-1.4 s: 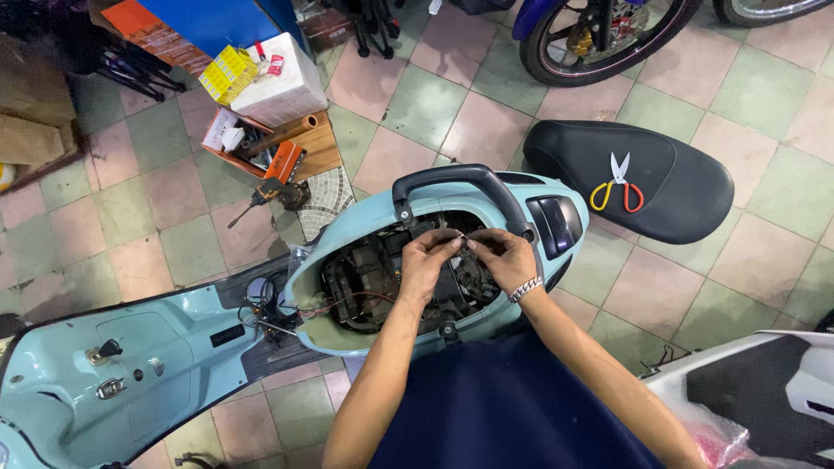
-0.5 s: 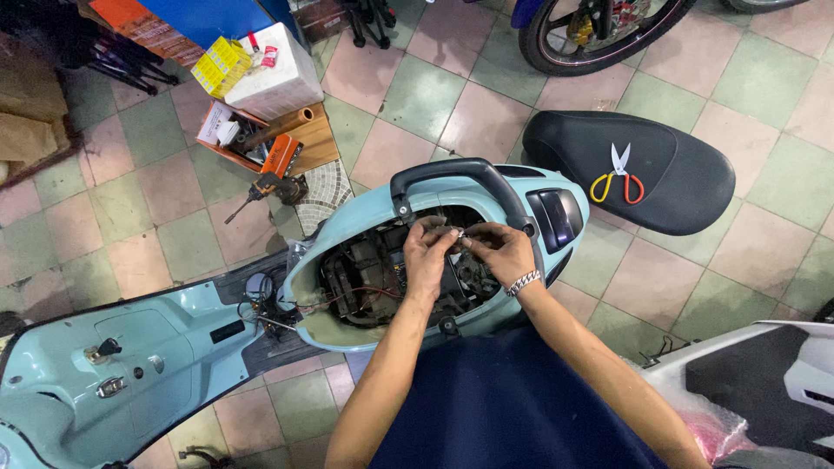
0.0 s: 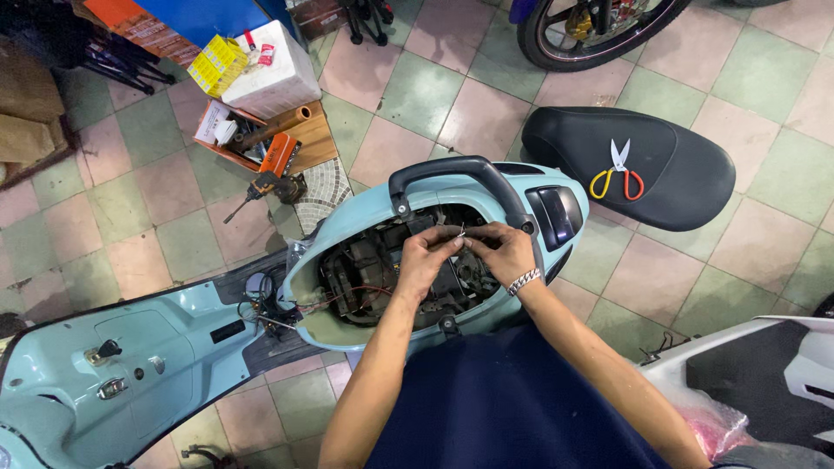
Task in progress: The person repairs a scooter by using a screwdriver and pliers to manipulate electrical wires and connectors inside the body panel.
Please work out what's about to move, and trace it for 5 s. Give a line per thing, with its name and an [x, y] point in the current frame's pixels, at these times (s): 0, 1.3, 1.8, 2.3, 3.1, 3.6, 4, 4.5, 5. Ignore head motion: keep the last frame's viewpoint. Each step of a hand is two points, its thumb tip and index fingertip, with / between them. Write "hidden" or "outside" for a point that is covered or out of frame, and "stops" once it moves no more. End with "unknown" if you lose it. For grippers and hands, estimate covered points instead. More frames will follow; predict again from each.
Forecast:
left hand: [457, 240]/[460, 231] [456, 244]/[452, 236] [451, 244]/[457, 250] [452, 241]/[459, 240] [462, 246]/[465, 234] [461, 240]/[460, 231] [467, 243]/[461, 233] [458, 239]/[458, 237] [464, 241]/[458, 227]

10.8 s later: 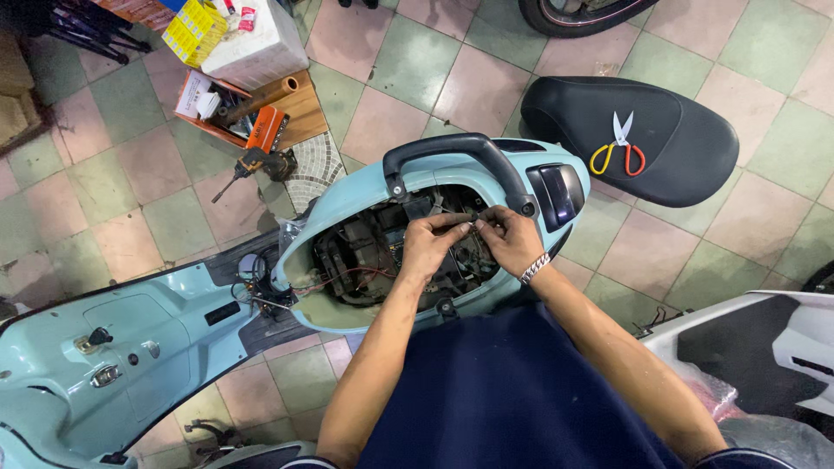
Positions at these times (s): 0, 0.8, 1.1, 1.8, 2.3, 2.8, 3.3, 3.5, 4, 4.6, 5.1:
thin black wire with metal terminal: [473, 223] [473, 220] [471, 223] [471, 221] [471, 222] [473, 224] [471, 227] [473, 230] [473, 226] [476, 254] [465, 241]
left hand: [467, 227]/[468, 217] [466, 226]/[467, 214] [465, 225]/[467, 215] [465, 225]/[469, 214] [466, 224]/[466, 206] [464, 230]/[469, 204] [467, 234]/[467, 216] [465, 233]/[462, 213] [466, 226]/[462, 215] [474, 256]/[472, 234] [466, 246]/[464, 237]
right hand: [479, 223]/[483, 220] [477, 220]/[480, 218] [476, 221]/[483, 218] [476, 222]/[480, 217] [476, 223]/[480, 215] [476, 223]/[474, 224] [476, 227]/[478, 223] [478, 231]/[474, 229] [478, 230]/[477, 220] [479, 258]/[478, 254] [469, 250]/[473, 237]

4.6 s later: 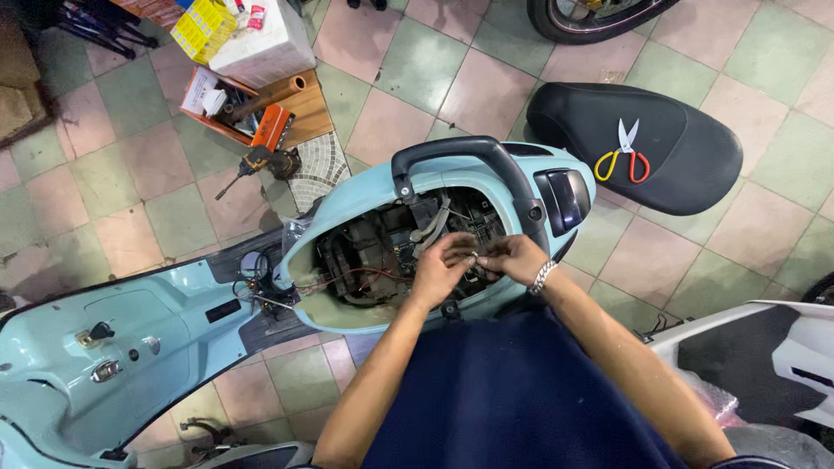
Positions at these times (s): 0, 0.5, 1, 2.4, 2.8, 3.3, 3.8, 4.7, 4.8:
thin black wire with metal terminal: [476, 258] [466, 245] [447, 249] hidden hidden [472, 255] [504, 285] hidden hidden
screwdriver with orange and black handle: hidden hidden [304, 343] [340, 304] [283, 374] [542, 294] [578, 275] [556, 269] [559, 267]
left hand: [475, 259]/[474, 238] [467, 249]/[465, 241] [440, 252]/[437, 245] [369, 316]/[374, 311] [349, 374]/[349, 364] [425, 275]/[425, 269] [497, 288]/[500, 278] [492, 225]/[492, 217] [488, 224]/[484, 215]
right hand: [480, 262]/[478, 258] [470, 253]/[474, 241] [429, 284]/[430, 270] [338, 345]/[338, 338] [324, 380]/[324, 344] [532, 307]/[535, 299] [557, 291]/[562, 283] [555, 285]/[566, 268] [558, 285]/[570, 267]

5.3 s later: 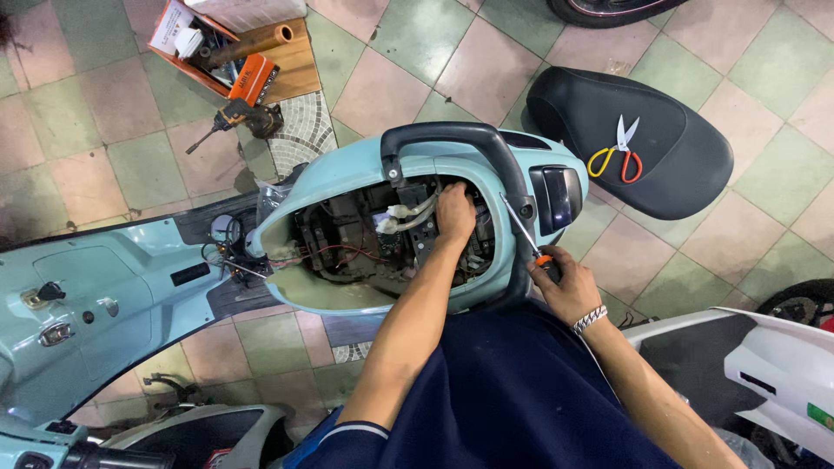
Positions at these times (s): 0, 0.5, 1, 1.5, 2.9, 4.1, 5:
screwdriver with orange and black handle: [534, 249] [535, 248] [545, 249] [553, 252] [539, 253] [501, 241] [543, 233]
left hand: [467, 197]/[465, 188] [464, 201]/[466, 193] [461, 204]/[459, 194] [441, 224]/[438, 219] [447, 229]/[446, 222] [444, 233]/[443, 225] [469, 191]/[467, 195]
right hand: [530, 265]/[544, 251] [531, 265]/[545, 251] [539, 266]/[553, 250] [549, 274]/[554, 266] [534, 272]/[541, 265] [501, 269]/[496, 253] [529, 262]/[519, 238]

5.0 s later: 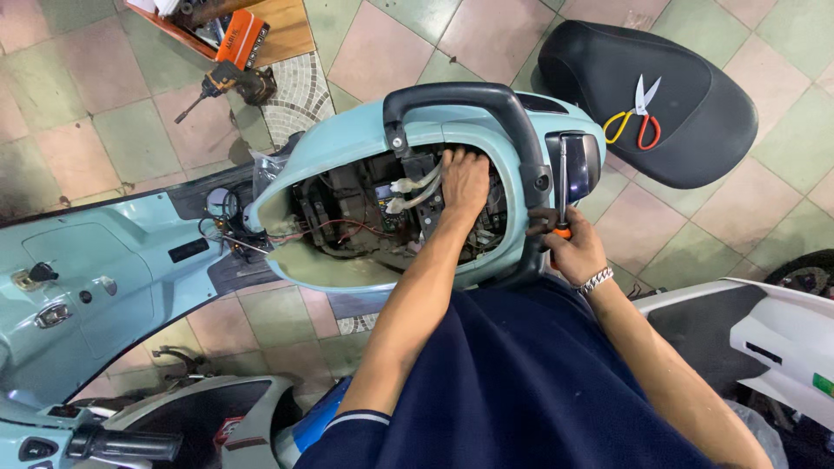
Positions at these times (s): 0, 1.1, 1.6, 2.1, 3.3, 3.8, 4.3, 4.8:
screwdriver with orange and black handle: [563, 208] [540, 220] [504, 197] [501, 192] [473, 170] [469, 176] [489, 176] [494, 173]
left hand: [482, 164]/[479, 167] [483, 169]/[481, 170] [478, 165]/[478, 166] [478, 168]/[480, 166] [491, 203]/[484, 187] [483, 195]/[476, 180] [497, 194]/[512, 205] [506, 168]/[515, 175]
right hand: [547, 240]/[536, 214] [542, 239]/[544, 216] [505, 224]/[513, 204] [505, 217]/[510, 199] [471, 173]/[483, 152] [469, 183]/[467, 158] [485, 171]/[503, 143] [475, 188]/[509, 152]

